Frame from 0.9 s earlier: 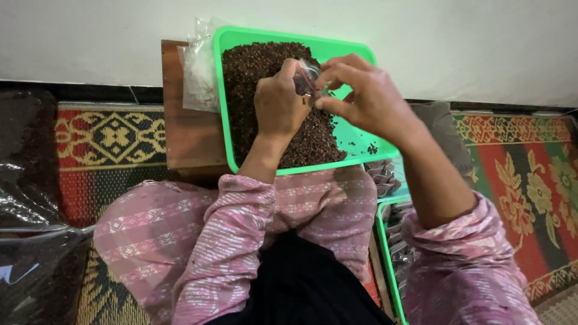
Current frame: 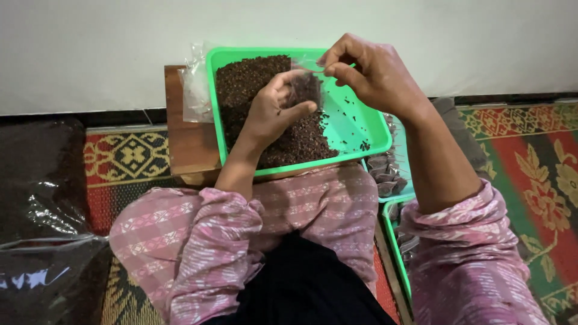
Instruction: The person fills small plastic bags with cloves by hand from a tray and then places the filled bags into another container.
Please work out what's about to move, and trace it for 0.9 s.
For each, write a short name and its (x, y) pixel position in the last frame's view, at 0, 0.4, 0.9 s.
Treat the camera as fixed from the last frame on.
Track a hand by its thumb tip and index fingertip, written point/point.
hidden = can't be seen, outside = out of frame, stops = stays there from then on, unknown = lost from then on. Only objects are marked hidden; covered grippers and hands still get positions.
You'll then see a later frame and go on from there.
small clear plastic bag of cloves: (304, 87) (306, 89) (316, 113)
left hand: (312, 111)/(306, 75) (314, 109)/(314, 98) (313, 100)/(313, 100)
right hand: (331, 71)/(333, 70) (331, 85)/(331, 79) (328, 103)/(328, 99)

